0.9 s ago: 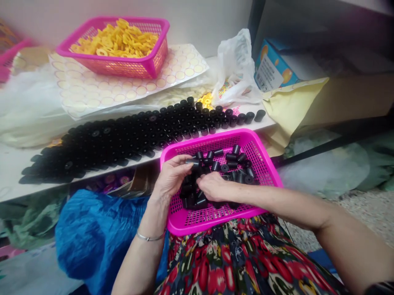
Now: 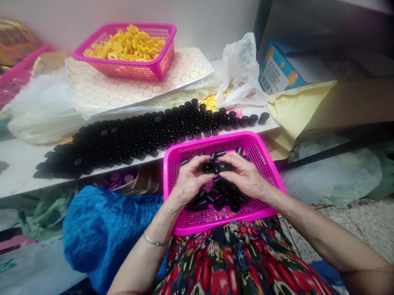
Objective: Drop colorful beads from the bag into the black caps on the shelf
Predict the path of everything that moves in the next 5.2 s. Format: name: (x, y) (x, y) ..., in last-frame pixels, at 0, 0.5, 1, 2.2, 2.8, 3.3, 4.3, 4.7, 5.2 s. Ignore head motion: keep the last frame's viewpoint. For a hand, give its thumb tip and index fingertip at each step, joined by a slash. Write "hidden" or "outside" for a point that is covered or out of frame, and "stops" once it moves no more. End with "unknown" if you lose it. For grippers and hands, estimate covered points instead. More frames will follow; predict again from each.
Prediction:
black plastic cap: (223, 166) (223, 171) (219, 172) (255, 111) stops
black plastic cap: hidden hidden hidden hidden hidden (224, 168) (229, 176) (230, 177) (253, 134)
left hand: (216, 177)/(211, 159) (219, 179)/(220, 167) (221, 178)/(220, 165) (208, 166)/(214, 167) (197, 164)/(203, 161) (211, 177)/(215, 168) (212, 169)/(210, 163) (216, 172)/(215, 166) (227, 176)/(227, 166)

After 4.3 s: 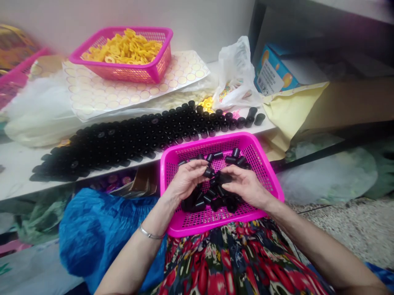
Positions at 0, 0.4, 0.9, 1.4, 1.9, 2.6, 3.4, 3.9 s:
black plastic cap: (225, 177) (226, 177) (249, 135) (265, 103) (259, 111) stops
left hand: (208, 170)/(207, 164) (212, 173)/(211, 167) (224, 177)/(223, 167) (213, 169)/(212, 166) (209, 162)/(212, 162) (210, 162)/(214, 154) (215, 175)/(215, 160) (216, 176)/(217, 162)
right hand: (224, 187)/(220, 173) (225, 185)/(221, 176) (224, 182)/(213, 166) (265, 107)/(261, 100) (265, 107)/(261, 105) (214, 173)/(216, 173) (219, 160)/(221, 149) (219, 161)/(223, 151)

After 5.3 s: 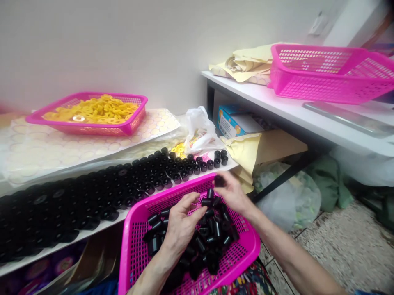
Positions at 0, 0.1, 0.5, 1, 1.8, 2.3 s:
black plastic cap: (219, 181) (227, 162) (232, 150) (230, 158) stops
left hand: (205, 209)/(201, 197) (200, 209)/(197, 203) (178, 219)/(177, 216) (172, 222)/(175, 219) (185, 219)/(189, 218) (196, 227)/(193, 212)
right hand: (217, 189)/(213, 174) (223, 169)/(221, 159) (231, 155)/(227, 149) (234, 159)/(231, 153) (197, 223)/(198, 218) (205, 212)/(205, 202)

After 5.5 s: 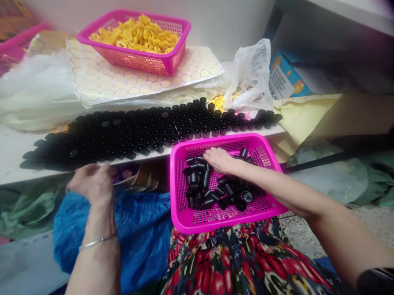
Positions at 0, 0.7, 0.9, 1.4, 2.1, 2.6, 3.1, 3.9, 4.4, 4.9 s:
black plastic cap: hidden (253, 171) (265, 179) (258, 182) (261, 185) (257, 184) (251, 178) (282, 123) (277, 122) (277, 122)
left hand: (117, 162)/(109, 162) (215, 179)/(217, 179) (225, 184)/(228, 182) (234, 178)/(233, 170) (253, 179)/(245, 169) (254, 182)/(247, 172) (260, 186)/(256, 174) (239, 177)/(234, 177) (235, 161)/(242, 160) (239, 162)/(241, 157)
right hand: (212, 161)/(207, 160) (251, 178)/(249, 168) (260, 185)/(261, 174) (255, 191)/(252, 177) (258, 190)/(251, 181) (256, 190)/(250, 185) (248, 189)/(248, 173) (277, 128)/(277, 122) (279, 139)/(279, 135) (258, 167)/(253, 165)

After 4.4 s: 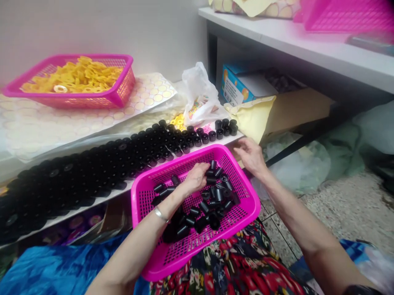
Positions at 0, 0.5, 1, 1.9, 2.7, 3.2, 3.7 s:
black cylindrical insert: hidden (201, 174) (192, 177) (160, 198) (161, 198) (165, 204) (171, 208)
left hand: (205, 178)/(211, 174) (206, 179)/(207, 173) (197, 183)/(195, 174) (170, 203)/(166, 191) (171, 203)/(165, 189) (174, 212)/(170, 198) (182, 217)/(180, 203)
right hand: (236, 148)/(236, 144) (225, 179)/(221, 178) (220, 177)/(217, 176) (198, 196)/(206, 189) (253, 176)/(261, 179) (194, 216)/(195, 216) (182, 207)/(181, 189)

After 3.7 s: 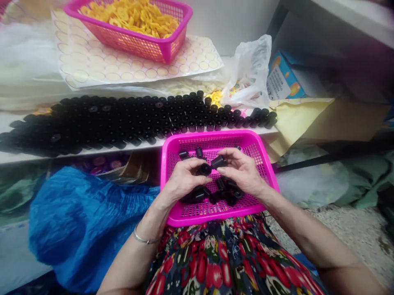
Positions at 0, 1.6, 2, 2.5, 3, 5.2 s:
black plastic cap: (218, 162) (279, 127) hidden hidden hidden hidden
left hand: (214, 180)/(212, 168) (222, 171)/(219, 166) (227, 159)/(225, 159) (236, 154)/(237, 152) (230, 160)/(232, 154) (218, 192)/(223, 196)
right hand: (219, 170)/(219, 155) (273, 128)/(273, 131) (266, 124)/(264, 125) (256, 149)/(254, 152) (243, 163)/(241, 161) (266, 183)/(265, 174)

